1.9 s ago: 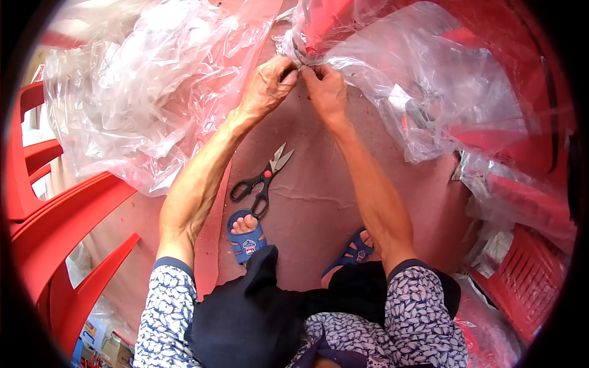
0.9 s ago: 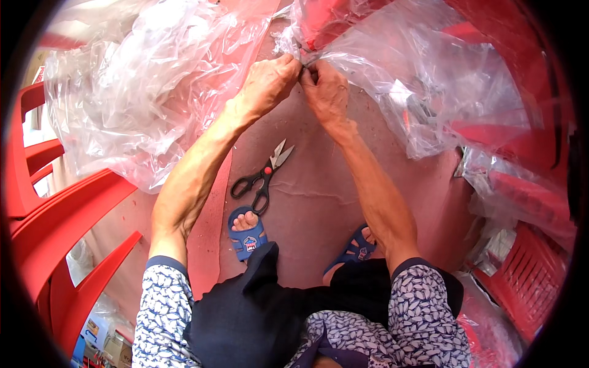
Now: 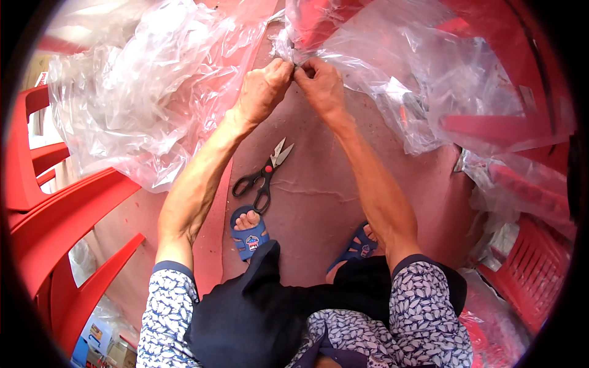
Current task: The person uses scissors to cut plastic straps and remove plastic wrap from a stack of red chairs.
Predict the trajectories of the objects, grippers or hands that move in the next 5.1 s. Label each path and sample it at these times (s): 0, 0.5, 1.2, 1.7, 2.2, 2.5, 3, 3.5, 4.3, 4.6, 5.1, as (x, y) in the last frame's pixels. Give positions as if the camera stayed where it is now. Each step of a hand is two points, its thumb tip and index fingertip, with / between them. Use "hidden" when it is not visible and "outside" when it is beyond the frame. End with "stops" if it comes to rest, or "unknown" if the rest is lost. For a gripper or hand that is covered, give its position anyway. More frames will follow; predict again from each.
grey plastic strap: (295, 62) (291, 59) (295, 60) (289, 61) (286, 68) (289, 63) (294, 68) (288, 47) (277, 57) (279, 54) (266, 30)
left hand: (288, 75)/(287, 71) (289, 67)/(288, 62) (291, 67)/(290, 61) (284, 72)/(285, 64) (282, 72)/(279, 66) (284, 66)/(284, 62) (272, 76)/(282, 85) (285, 49)/(284, 50) (275, 58)/(277, 67) (287, 41)/(282, 47) (259, 29)/(252, 29)
right hand: (297, 69)/(302, 72) (296, 65)/(296, 70) (300, 67)/(301, 70) (295, 68)/(299, 71) (297, 71)/(299, 72) (297, 67)/(300, 70) (304, 56)/(302, 59) (316, 58)/(314, 63) (298, 50)/(293, 55) (293, 52)/(295, 54) (348, 55)/(344, 61)

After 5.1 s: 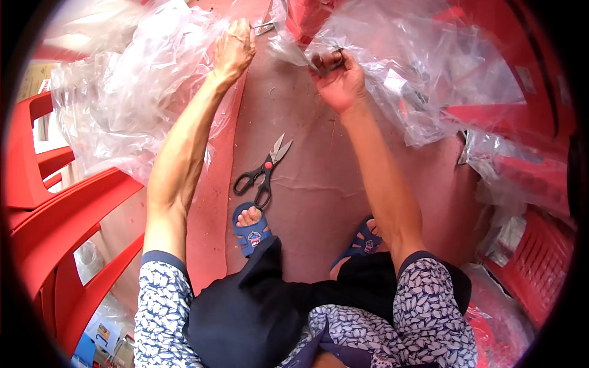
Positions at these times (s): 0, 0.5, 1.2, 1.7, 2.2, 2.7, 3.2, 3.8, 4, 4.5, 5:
stack of red chairs in clear plastic wrap: (480, 48) (480, 48) (480, 48) (474, 7) (460, 8) outside outside hidden (519, 48) (518, 62) (532, 75)
grey plastic strap: (263, 29) (222, 47) outside hidden hidden hidden outside stops
left hand: (254, 28)/(247, 28) (180, 106)/(187, 112) outside outside outside outside outside (485, 87)/(466, 46) (485, 165)/(486, 137) (325, 16)/(308, 1) outside
right hand: (344, 49)/(339, 55) (316, 76)/(309, 75) (398, 133)/(392, 122) (520, 141)/(535, 139) (513, 105)/(536, 125) (517, 94)/(535, 109) (518, 63)/(536, 82) (477, 104)/(479, 74) (469, 144)/(472, 131) (467, 166)/(484, 152) (471, 171)/(484, 160)

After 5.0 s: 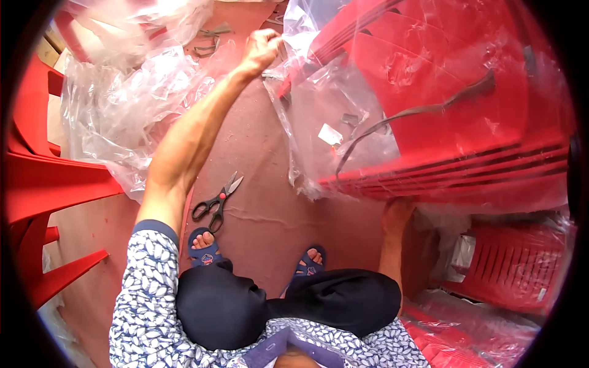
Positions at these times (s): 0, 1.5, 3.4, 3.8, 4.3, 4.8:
stack of red chairs in clear plastic wrap: (442, 106) (440, 126) (430, 98) stops
left hand: (289, 40)/(287, 43) (304, 31)/(317, 44) (301, 108)/(303, 112) (303, 99)/(298, 102) (309, 99)/(302, 108) (308, 88)/(300, 101)
right hand: (398, 196)/(408, 185) (415, 173)/(420, 167) (288, 127)/(286, 134) (303, 118)/(303, 112) (311, 108)/(313, 99) (312, 112)/(319, 104)

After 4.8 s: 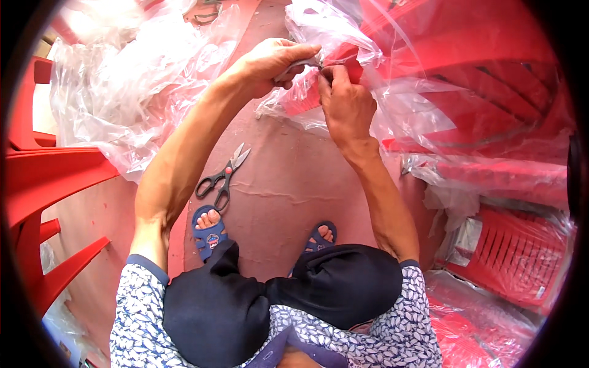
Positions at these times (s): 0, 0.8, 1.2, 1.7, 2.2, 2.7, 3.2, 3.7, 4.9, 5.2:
grey plastic strap: (318, 63) (328, 64) (323, 63) (323, 66) (321, 65) (324, 63) (324, 63) (323, 62) (311, 80) (314, 80)
left hand: (318, 51)/(308, 65) (320, 70)/(319, 69) (317, 68)/(318, 73) (318, 70)/(314, 74) (315, 71)/(317, 79) (309, 76)/(312, 76) (319, 73)/(315, 69) (320, 74)/(315, 69) (310, 81)/(305, 72) (298, 65)/(305, 64)
right hand: (321, 78)/(329, 70) (337, 57)/(339, 64) (335, 58)/(337, 64) (329, 66)/(330, 67) (329, 65)/(334, 65) (335, 60)/(334, 65) (336, 57)/(334, 61) (335, 59)/(332, 61) (304, 135)/(302, 130) (298, 136)/(299, 134)

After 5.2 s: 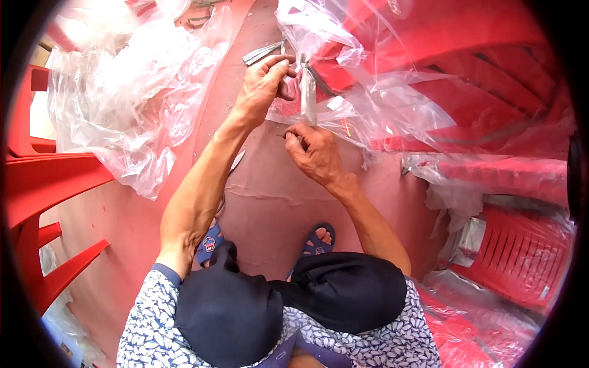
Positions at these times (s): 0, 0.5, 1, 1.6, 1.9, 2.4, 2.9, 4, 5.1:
grey plastic strap: (306, 78) (312, 75) (320, 73) (320, 69) (319, 70) (312, 78) (317, 78) (315, 82) (310, 83)
left hand: (289, 63)/(297, 63) (303, 60)/(305, 62) (313, 60)/(310, 73) (305, 70)/(309, 67) (304, 67)/(307, 74) (297, 79)/(294, 77) (308, 80)/(302, 77) (308, 94)/(308, 96) (306, 72)/(311, 82)
right hand: (291, 137)/(292, 135) (306, 90)/(301, 88) (333, 81)/(316, 79) (342, 74)/(321, 74) (335, 79)/(316, 82) (291, 120)/(284, 116) (325, 94)/(334, 96) (313, 90)/(322, 96) (300, 113)/(303, 115)

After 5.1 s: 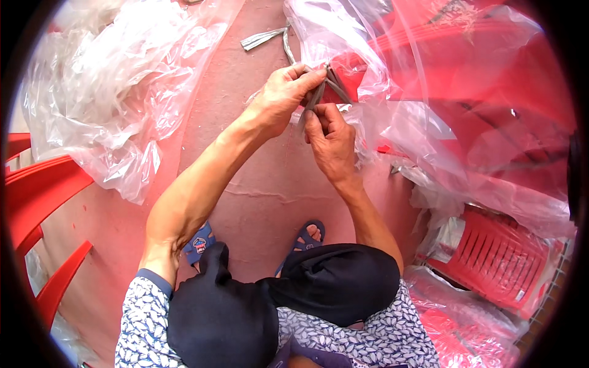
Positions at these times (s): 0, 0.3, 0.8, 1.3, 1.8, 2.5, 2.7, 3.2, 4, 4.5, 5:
black-handled scissors: (214, 174) (214, 174) (214, 174) (214, 174) (211, 177) (270, 128) (284, 108) (283, 73) (295, 65) (296, 61) (281, 63)
left hand: (323, 72)/(325, 82) (321, 74)/(325, 80) (296, 91)/(297, 98) (210, 191)/(206, 173) (204, 198)/(202, 175) (241, 170)/(244, 134) (237, 131)/(239, 103) (235, 90)/(245, 69) (240, 87)/(264, 68) (240, 77)/(252, 68) (243, 77)/(269, 59)
right hand: (310, 114)/(311, 116) (332, 101)/(320, 102) (316, 93)/(315, 84) (316, 101)/(322, 90) (326, 88)/(308, 99) (303, 97)/(307, 109) (297, 97)/(303, 113) (297, 100)/(302, 111) (295, 102)/(300, 114) (299, 104)/(303, 119) (302, 104)/(300, 120)

